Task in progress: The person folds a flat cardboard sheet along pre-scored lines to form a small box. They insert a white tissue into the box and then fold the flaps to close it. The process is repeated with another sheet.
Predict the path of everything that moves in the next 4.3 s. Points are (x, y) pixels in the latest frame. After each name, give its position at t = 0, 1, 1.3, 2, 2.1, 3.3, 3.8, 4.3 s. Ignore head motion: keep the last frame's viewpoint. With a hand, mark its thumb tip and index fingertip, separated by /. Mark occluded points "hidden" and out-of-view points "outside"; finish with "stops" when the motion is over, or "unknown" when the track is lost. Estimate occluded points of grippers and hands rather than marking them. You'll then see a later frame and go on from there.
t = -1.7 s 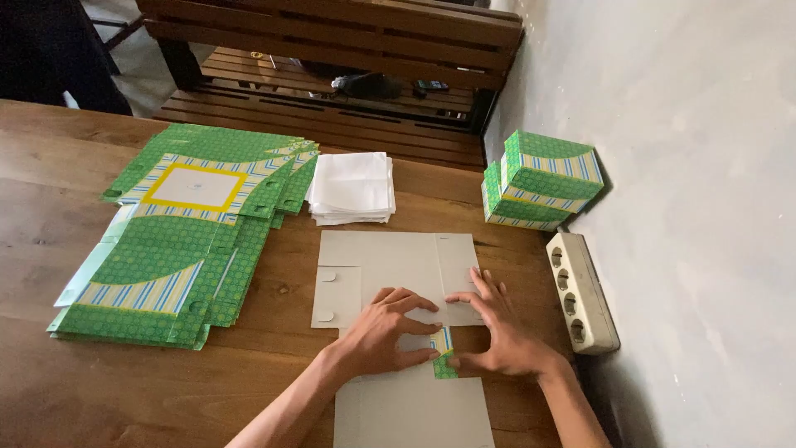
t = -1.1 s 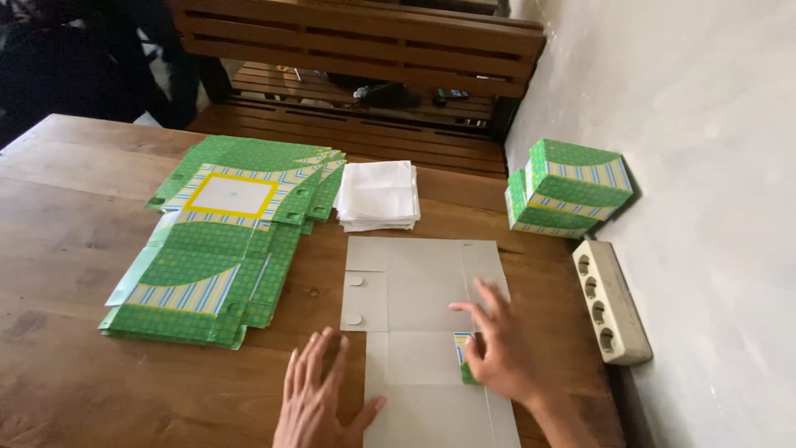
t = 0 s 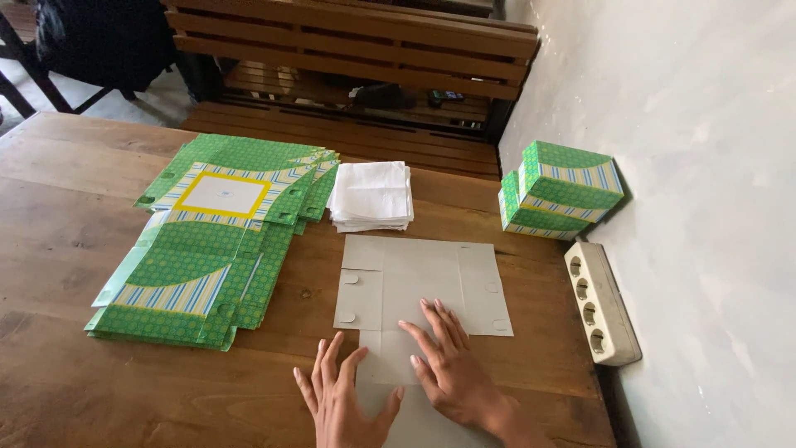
left hand: (402, 392)/(367, 352) (384, 371)/(355, 345) (405, 383)/(393, 351) (392, 337)/(389, 327) (393, 331)/(392, 328) (388, 351)/(402, 309) (390, 349)/(401, 306) (385, 376)/(402, 305)
right hand: (415, 358)/(401, 325) (415, 359)/(401, 325) (415, 357)/(401, 325) (391, 370)/(401, 326) stops

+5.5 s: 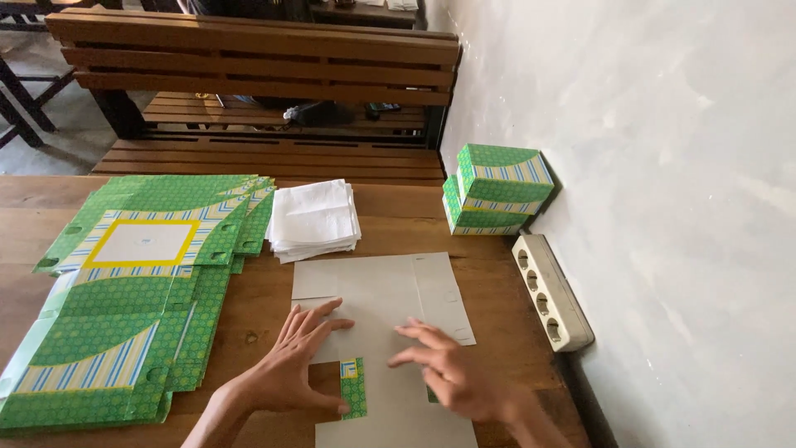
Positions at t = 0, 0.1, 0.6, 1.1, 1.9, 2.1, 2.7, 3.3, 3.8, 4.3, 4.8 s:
green patterned cardboard box blank: (387, 382) (387, 380) (397, 379) (398, 332) (392, 369) stops
left hand: (348, 413)/(356, 329) (348, 417)/(356, 329) (326, 386)/(331, 382) (338, 352)/(357, 322) (405, 439)/(410, 358) (416, 437)/(423, 358) (426, 438)/(425, 361) (426, 436)/(425, 358) (426, 438)/(425, 358) (424, 441)/(424, 359) (422, 442)/(422, 365)
right hand: (428, 372)/(390, 369) (452, 371)/(409, 370) (464, 359)/(456, 364) (471, 333)/(469, 334) (430, 348)/(449, 369) (424, 369)/(429, 372) (436, 335)/(435, 318) (435, 388)/(432, 318) (435, 345)/(432, 321) (432, 368)/(431, 320) (434, 358)/(429, 320)

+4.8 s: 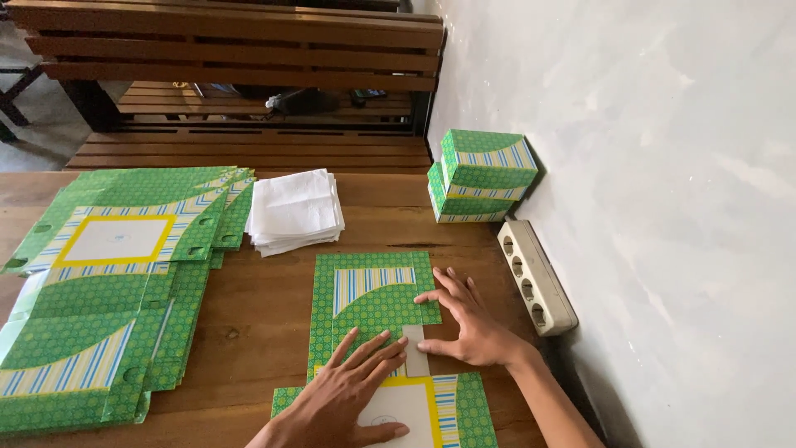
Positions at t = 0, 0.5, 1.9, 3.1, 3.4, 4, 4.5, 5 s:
left hand: (408, 431)/(408, 355) (406, 432)/(408, 355) (353, 383)/(331, 305) (359, 344)/(330, 297) (343, 334)/(320, 301) (345, 346)/(345, 319) (338, 345)/(337, 322) (342, 375)/(341, 322)
right hand: (420, 347)/(415, 310) (417, 339)/(416, 309) (404, 366)/(359, 331) (394, 367)/(358, 334) (400, 367)/(359, 334) (359, 379)/(340, 343) stops

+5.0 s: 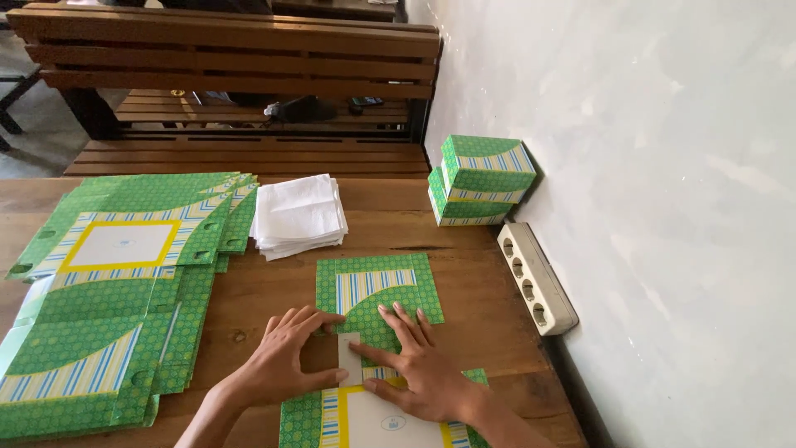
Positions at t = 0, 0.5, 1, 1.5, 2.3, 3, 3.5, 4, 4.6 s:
green patterned cardboard box blank: (384, 360) (384, 359) (384, 359) (383, 358) (384, 354) (386, 336) (437, 386) (406, 420) (403, 411)
left hand: (347, 376)/(344, 324) (333, 334)/(339, 318) (339, 361)/(340, 317) (343, 373)/(343, 319) (356, 391)/(324, 320) (326, 340)/(317, 326) outside/(371, 425) (356, 436)/(369, 423) (370, 425)/(382, 406)
right hand: (367, 381)/(349, 346) (367, 379)/(349, 346) (367, 381)/(349, 346) (367, 379)/(348, 345) (427, 359)/(437, 314) (464, 299)/(456, 297) (544, 344)/(522, 355) (443, 408)/(448, 399) (440, 403)/(415, 378)

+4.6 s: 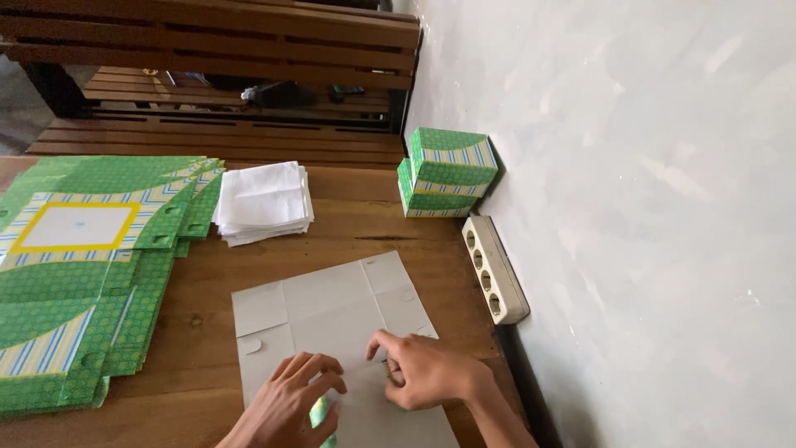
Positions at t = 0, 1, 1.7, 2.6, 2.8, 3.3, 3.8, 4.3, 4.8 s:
right hand: (394, 387)/(373, 364) (426, 315)/(431, 311) (420, 313)/(435, 297) (399, 312)/(384, 303) (393, 315)/(385, 303) (397, 305)/(391, 282) (393, 328)/(388, 279) (400, 370)/(390, 272) (394, 310)/(389, 277)

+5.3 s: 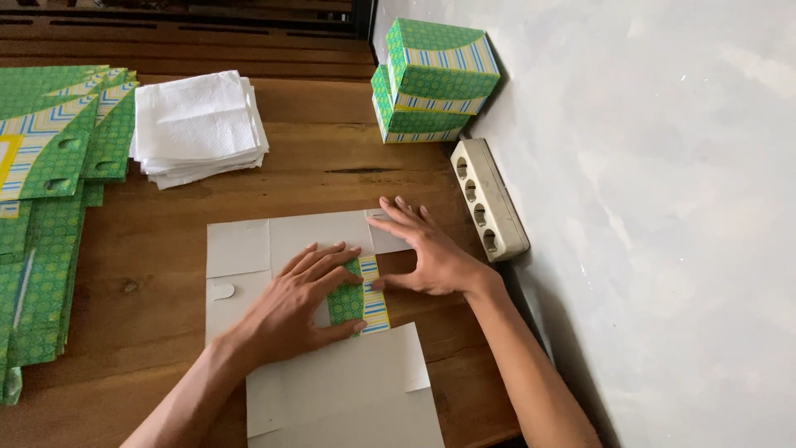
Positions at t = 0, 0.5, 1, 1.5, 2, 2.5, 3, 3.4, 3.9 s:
green patterned cardboard box blank: (332, 368) (334, 368) (336, 368) (338, 373) (340, 374) (350, 378) (355, 372) (361, 366) (359, 364)
left hand: (360, 328)/(360, 287) (361, 329)/(361, 286) (362, 330)/(359, 285) (363, 330)/(360, 284) (302, 283)/(298, 238) (269, 285)/(228, 230) (253, 263)/(243, 246) (259, 329)/(233, 283) (267, 305)/(222, 212)
right hand: (371, 287)/(365, 221) (373, 332)/(366, 220) (371, 252)/(367, 222) (372, 312)/(364, 226) (368, 296)/(361, 236) (309, 347)/(292, 284) (311, 342)/(300, 282) (315, 338)/(306, 279) (315, 339)/(306, 278)

